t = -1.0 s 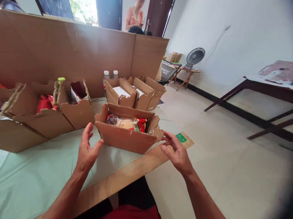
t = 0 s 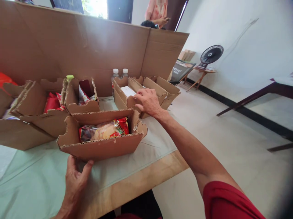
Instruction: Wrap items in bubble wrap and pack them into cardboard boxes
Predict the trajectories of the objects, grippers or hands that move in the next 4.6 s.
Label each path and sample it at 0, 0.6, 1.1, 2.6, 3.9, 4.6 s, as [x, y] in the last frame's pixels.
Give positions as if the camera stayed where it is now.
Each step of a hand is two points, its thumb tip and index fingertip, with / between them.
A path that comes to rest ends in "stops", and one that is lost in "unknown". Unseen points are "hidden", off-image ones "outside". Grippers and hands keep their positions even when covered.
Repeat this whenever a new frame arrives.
cardboard box with rice cracker bag: [103, 135] [103, 135] [105, 134] [110, 121] stops
short bubble wrap sheet: hidden hidden hidden hidden [91, 193] [100, 186]
left hand: [92, 158]/[83, 151] [93, 157]/[85, 151] [93, 159]/[86, 153] outside/[76, 217] [73, 203]/[88, 181] [76, 202]/[89, 171]
right hand: [136, 104]/[133, 97] [137, 103]/[136, 101] [137, 151]/[134, 137] unknown

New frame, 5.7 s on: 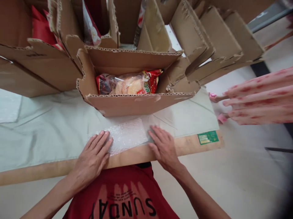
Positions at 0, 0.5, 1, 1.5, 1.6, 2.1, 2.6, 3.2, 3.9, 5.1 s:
cardboard box with rice cracker bag: [135, 84] [135, 84] [135, 84] [135, 84] [135, 84] [135, 84] [135, 84] [135, 84] [135, 84] [131, 92]
short bubble wrap sheet: [127, 135] [120, 142] [116, 151] [119, 153] [122, 145] [124, 142] [122, 144] [120, 146] [150, 159] [166, 90]
left hand: [104, 152]/[112, 139] [97, 145]/[96, 144] unknown
right hand: [148, 141]/[145, 132] [142, 126]/[140, 127] [135, 127]/[130, 125] [127, 173]/[118, 166] [127, 167]/[121, 162] [132, 168]/[130, 160] [135, 156]/[132, 150] [131, 151]/[127, 148] [169, 161]/[164, 154] [182, 106]/[184, 92]

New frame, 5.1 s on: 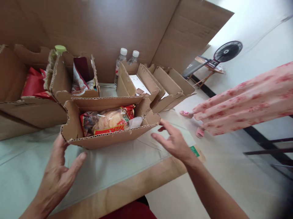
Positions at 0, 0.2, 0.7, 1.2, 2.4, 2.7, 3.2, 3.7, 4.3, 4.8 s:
cardboard box with rice cracker bag: [111, 123] [112, 122] [69, 125] [58, 165] [130, 124] [122, 109] [115, 96] [113, 94] [114, 91] [111, 82]
left hand: [86, 153]/[71, 129] [97, 145]/[87, 127] [52, 191]/[15, 156] [39, 198]/[21, 181] [115, 150]/[110, 131] [113, 142]/[105, 123] [105, 138]/[100, 124] [108, 123]/[104, 111] [105, 120]/[102, 110] [110, 132]/[104, 118]
right hand: [153, 132]/[152, 120] [138, 133]/[138, 127] [131, 155]/[133, 136] [114, 179]/[116, 154] [137, 150]/[138, 146] [129, 135]/[130, 133] [127, 124]/[125, 123] [130, 123]/[128, 118] [146, 102]/[143, 100] [117, 110]/[113, 100]

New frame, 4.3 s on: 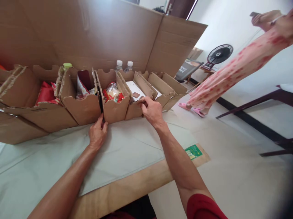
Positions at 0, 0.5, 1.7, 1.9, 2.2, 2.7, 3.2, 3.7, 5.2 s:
cardboard box with rice cracker bag: [112, 96] [108, 88] stops
cardboard box with red and white pouch: [81, 97] [81, 97] [109, 157] [107, 152] [111, 126] [109, 123] stops
left hand: [105, 123]/[102, 114] [110, 133]/[104, 121] [76, 182]/[63, 160] [84, 173]/[79, 161] [93, 154]/[85, 137] [95, 206]/[100, 185] [98, 196]/[101, 183] outside/[16, 199] outside
right hand: [141, 103]/[138, 102] [114, 109]/[110, 101] [160, 195]/[157, 149] [135, 174]/[137, 145] [132, 137]/[134, 129] [85, 180]/[75, 184] outside outside/[4, 204] [146, 182]/[144, 180]

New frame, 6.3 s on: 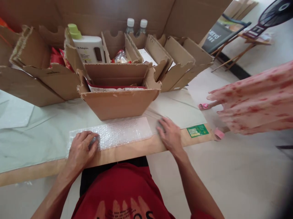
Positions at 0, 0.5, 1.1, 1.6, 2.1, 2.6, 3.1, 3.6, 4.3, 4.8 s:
cardboard box with red and white pouch: [119, 92] [119, 92] [119, 92] [119, 92] [119, 92] [119, 92] [119, 92] [119, 92] [119, 92] [124, 89]
long bubble wrap strip: [111, 134] [111, 132] [96, 138] [81, 140] [76, 123] [75, 130] [76, 133] [77, 130] [94, 150] [140, 59]
right hand: [157, 127]/[156, 121] [144, 122]/[143, 119] [117, 161]/[107, 152] [99, 174]/[93, 159] [101, 144]/[92, 139] [90, 143]/[87, 142] [90, 142]/[87, 141] [86, 137]/[84, 134] [104, 150]/[106, 145] [147, 64]/[147, 60]

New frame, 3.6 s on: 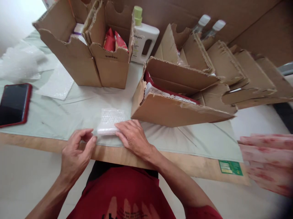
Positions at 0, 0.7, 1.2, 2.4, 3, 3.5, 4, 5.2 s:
cardboard box with red and white pouch: [179, 96] [179, 96] [185, 98] [164, 102] [154, 95] [137, 118] [148, 119] [148, 99]
long bubble wrap strip: [110, 123] [130, 155] [252, 77] [172, 92] stops
left hand: [96, 135]/[94, 130] [124, 157]/[119, 145] [189, 108]/[175, 98] [148, 116]/[136, 101] [129, 125]/[117, 118] [116, 131]/[109, 125] [121, 137]/[106, 120] [134, 127]/[130, 106]
right hand: [116, 132]/[114, 128] [140, 159]/[139, 152] [256, 84]/[256, 78] [193, 122]/[196, 108] [203, 142]/[199, 115] [168, 158]/[183, 132] [191, 136]/[178, 119] [160, 128]/[165, 119]

